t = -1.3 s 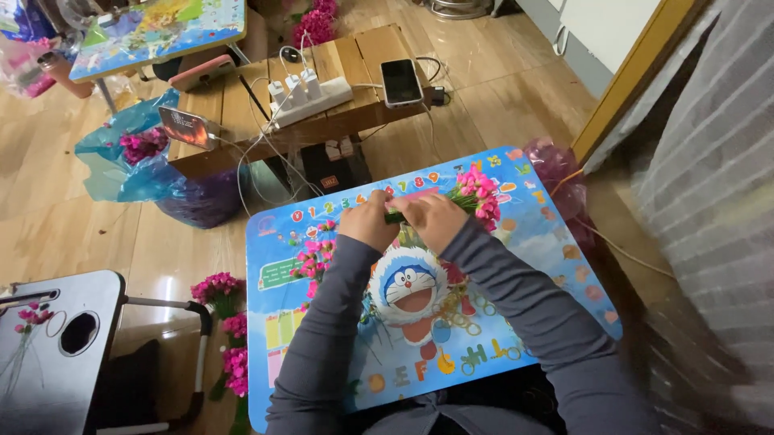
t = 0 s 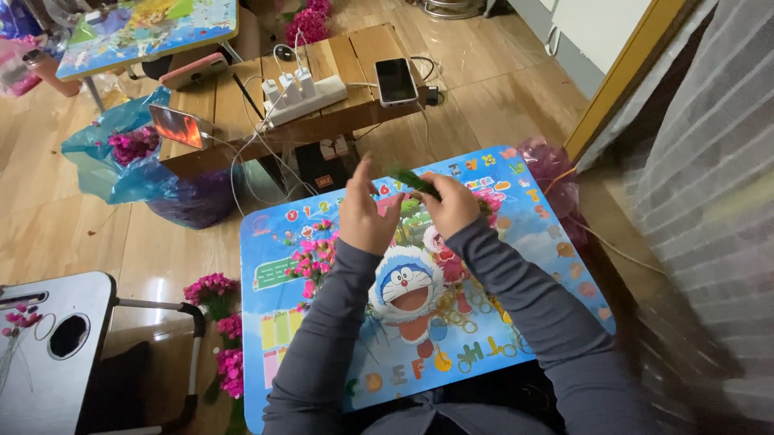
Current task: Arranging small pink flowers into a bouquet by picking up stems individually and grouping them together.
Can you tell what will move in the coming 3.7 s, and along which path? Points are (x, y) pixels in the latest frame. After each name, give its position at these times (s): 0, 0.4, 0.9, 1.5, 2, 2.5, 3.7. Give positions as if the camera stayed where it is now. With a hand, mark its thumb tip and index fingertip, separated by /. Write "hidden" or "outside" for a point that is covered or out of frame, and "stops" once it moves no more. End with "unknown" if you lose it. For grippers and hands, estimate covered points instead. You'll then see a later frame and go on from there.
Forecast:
bouquet of small pink flowers: (460, 201) (444, 223) (426, 218) (450, 198) (459, 204) (398, 127) (434, 168)
left hand: (399, 193)/(364, 156) (417, 222)/(424, 207) (391, 211)/(335, 155) (414, 205)/(388, 158) (396, 224)/(399, 226) (388, 187)/(393, 192) (418, 214)/(424, 209)
right hand: (418, 195)/(417, 179) (422, 187)/(427, 176) (409, 209)/(408, 190) (404, 202)/(400, 195) (413, 210)/(389, 186) (410, 207)/(408, 191) (410, 204)/(428, 169)

